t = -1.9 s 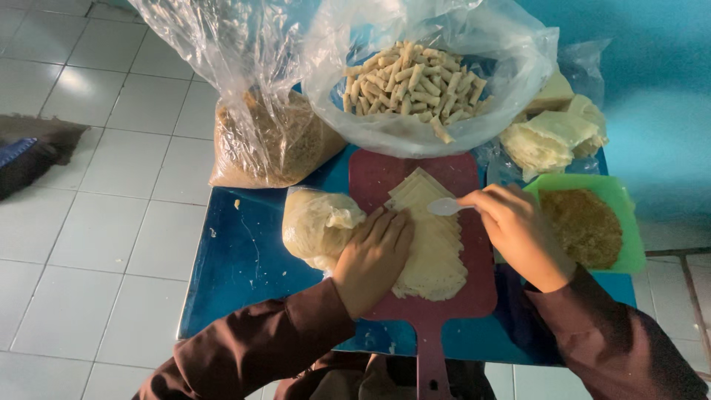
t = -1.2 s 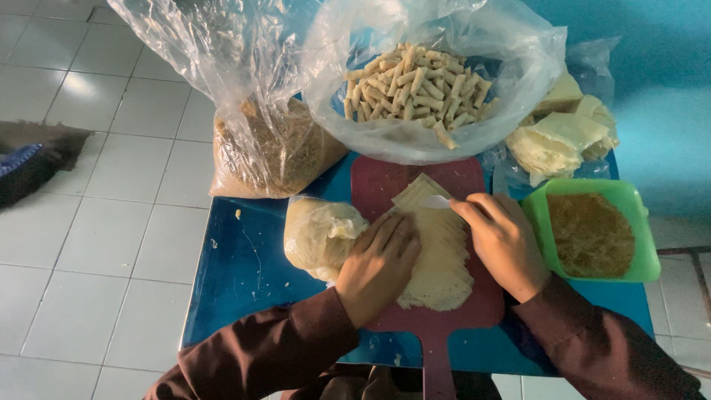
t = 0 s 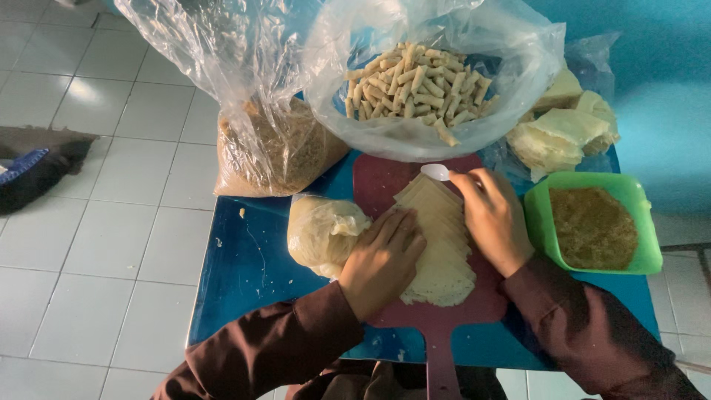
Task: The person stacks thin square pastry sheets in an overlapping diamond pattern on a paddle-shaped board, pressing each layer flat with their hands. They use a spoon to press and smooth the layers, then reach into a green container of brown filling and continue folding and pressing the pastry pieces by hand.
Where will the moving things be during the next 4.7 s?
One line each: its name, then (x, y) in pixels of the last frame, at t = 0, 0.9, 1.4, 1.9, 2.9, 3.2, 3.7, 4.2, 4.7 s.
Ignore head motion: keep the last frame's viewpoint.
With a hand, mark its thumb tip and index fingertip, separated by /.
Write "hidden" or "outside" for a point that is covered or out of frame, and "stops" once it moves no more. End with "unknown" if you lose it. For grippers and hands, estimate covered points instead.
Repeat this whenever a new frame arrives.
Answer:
white plastic spoon: (451, 176) (454, 174) (446, 178) (451, 180) (451, 214) (452, 219) (464, 209) (452, 250) (471, 250)
left hand: (410, 262)/(417, 236) (409, 260)/(416, 236) (410, 260)/(415, 235) (410, 260)/(417, 236) (406, 259)/(413, 229) (417, 263)/(415, 229) (425, 277)/(412, 225) stops
right hand: (469, 192)/(451, 172) (473, 197)/(454, 175) (469, 199)/(449, 178) (475, 200)/(451, 176) (471, 227)/(454, 209) (477, 230)/(458, 212) (482, 230)/(465, 212) (476, 259)/(461, 245) (490, 263)/(474, 248)

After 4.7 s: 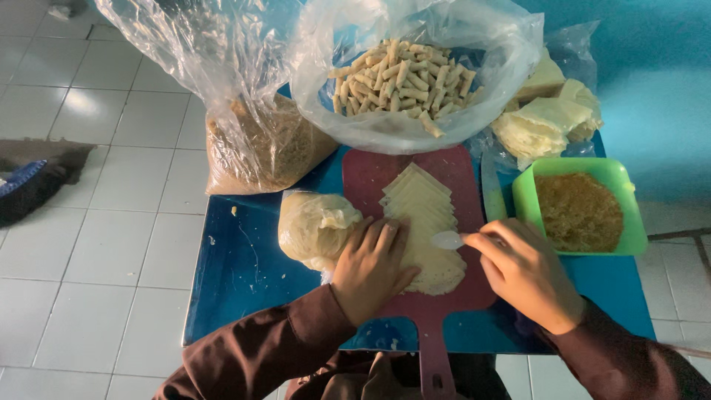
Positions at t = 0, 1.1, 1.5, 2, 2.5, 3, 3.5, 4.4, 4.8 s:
white plastic spoon: (464, 241) (494, 193) stops
left hand: (418, 272)/(404, 221) (392, 274)/(389, 260) (389, 281)/(383, 269) (395, 270)/(384, 265) (404, 269)/(393, 260) (407, 274)/(396, 265) (413, 279)/(412, 266) (402, 299)/(423, 272) (403, 302)/(428, 277)
right hand: (483, 254)/(467, 239) (580, 211)/(582, 201) (551, 217)/(552, 215) (559, 198)/(559, 190) (426, 275)/(415, 261) (431, 278)/(416, 261) (439, 280)/(427, 267) (457, 278)/(461, 268) (452, 276)/(446, 261)

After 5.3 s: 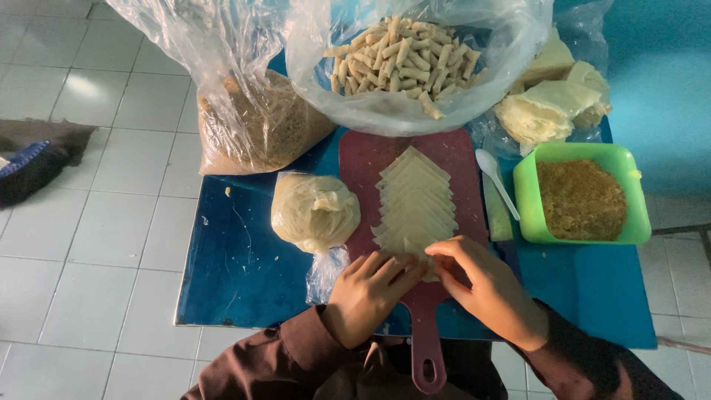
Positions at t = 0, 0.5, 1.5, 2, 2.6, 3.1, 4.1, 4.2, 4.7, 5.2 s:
thin square pastry sheet: (423, 260) (419, 261) (414, 260) (410, 254) (415, 251) (412, 252) (411, 253) (410, 253) (413, 242) (415, 237)
left hand: (401, 287)/(424, 263) (392, 291)/(415, 264) (396, 282)/(411, 267) (401, 266)/(402, 252) (400, 269)/(407, 252) (402, 267)/(404, 253) (390, 275)/(401, 249) (389, 276)/(402, 250) (390, 267)/(402, 244) (403, 263)/(402, 232)
right hand: (440, 275)/(430, 250) (438, 270)/(428, 257) (439, 278)/(417, 262) (425, 267)/(417, 255) (429, 266)/(424, 254) (425, 273)/(419, 258) (432, 274)/(418, 260) (430, 275)/(417, 256) (425, 257)/(420, 243) (439, 260)/(428, 244)

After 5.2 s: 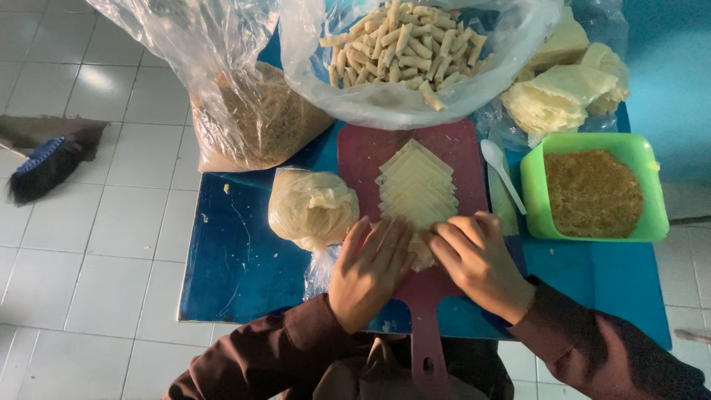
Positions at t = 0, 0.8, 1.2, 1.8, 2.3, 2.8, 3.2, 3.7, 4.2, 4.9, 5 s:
thin square pastry sheet: (420, 231) (409, 220) (441, 203) hidden hidden hidden hidden hidden hidden hidden hidden
left hand: (407, 257)/(406, 226) (406, 246)/(391, 215) (408, 246)/(393, 232) (408, 248)/(392, 230) (405, 246)/(389, 235) (397, 242)/(393, 225) (405, 245)/(397, 231) (409, 251)/(400, 231) (409, 269)/(425, 247) (406, 274)/(431, 249) (405, 275)/(431, 251)
right hand: (445, 254)/(434, 238) (436, 237)/(424, 214) (455, 214)/(450, 197) (570, 170)/(583, 174) (568, 193)/(570, 190) (463, 222)/(462, 215) (430, 254)/(419, 242) (448, 249)/(442, 237) (461, 253)/(466, 240) (451, 251)/(453, 241) (443, 251)/(443, 240)

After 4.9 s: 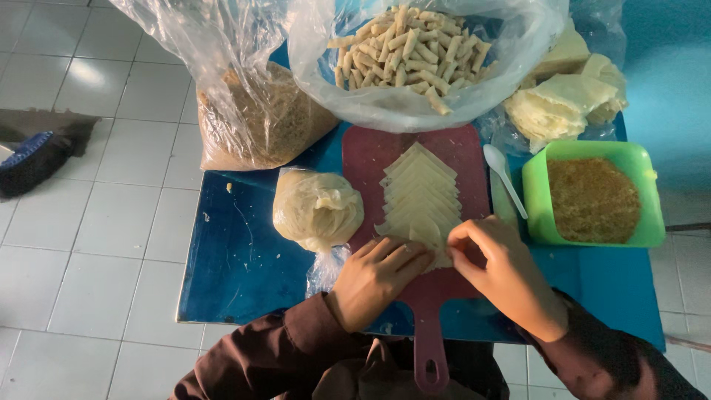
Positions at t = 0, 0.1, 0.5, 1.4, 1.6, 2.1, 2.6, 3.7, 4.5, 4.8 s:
thin square pastry sheet: (430, 244) (428, 246) (423, 249) (416, 247) (417, 246) (418, 240) (420, 241) (422, 225) (415, 216) (409, 212)
left hand: (405, 277)/(431, 252) (405, 278)/(431, 254) (399, 279)/(418, 257) (399, 275)/(411, 256) (406, 257)/(410, 242) (413, 248)/(406, 226) (409, 258)/(409, 242) (401, 251)/(410, 225) (391, 244)/(406, 213) (388, 244)/(391, 214)
right hand: (450, 255)/(453, 245) (442, 255)/(443, 243) (448, 274)/(432, 255) (432, 283)/(424, 255) (427, 268)/(425, 251) (430, 253)/(431, 243) (428, 258)/(426, 247) (440, 244)/(433, 228) (439, 232)/(428, 218) (437, 229)/(421, 208)

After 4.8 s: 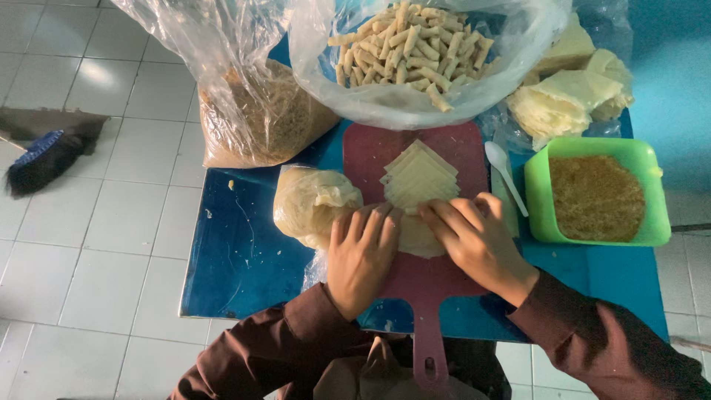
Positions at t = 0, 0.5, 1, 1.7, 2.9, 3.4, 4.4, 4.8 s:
thin square pastry sheet: (411, 210) (445, 188) (440, 1) hidden hidden hidden hidden hidden
left hand: (390, 242)/(393, 212) (394, 233)/(395, 216) (395, 231)/(387, 225) (400, 238)/(393, 220) (406, 232)/(398, 217) (413, 234)/(402, 220) (402, 262)/(420, 241) (398, 268)/(418, 245)
right hand: (440, 228)/(423, 207) (451, 199)/(450, 183) (592, 136)/(600, 151) (570, 195)/(566, 191) (428, 239)/(421, 229) (447, 233)/(448, 225) (445, 240)/(442, 228) (450, 258)/(442, 247)

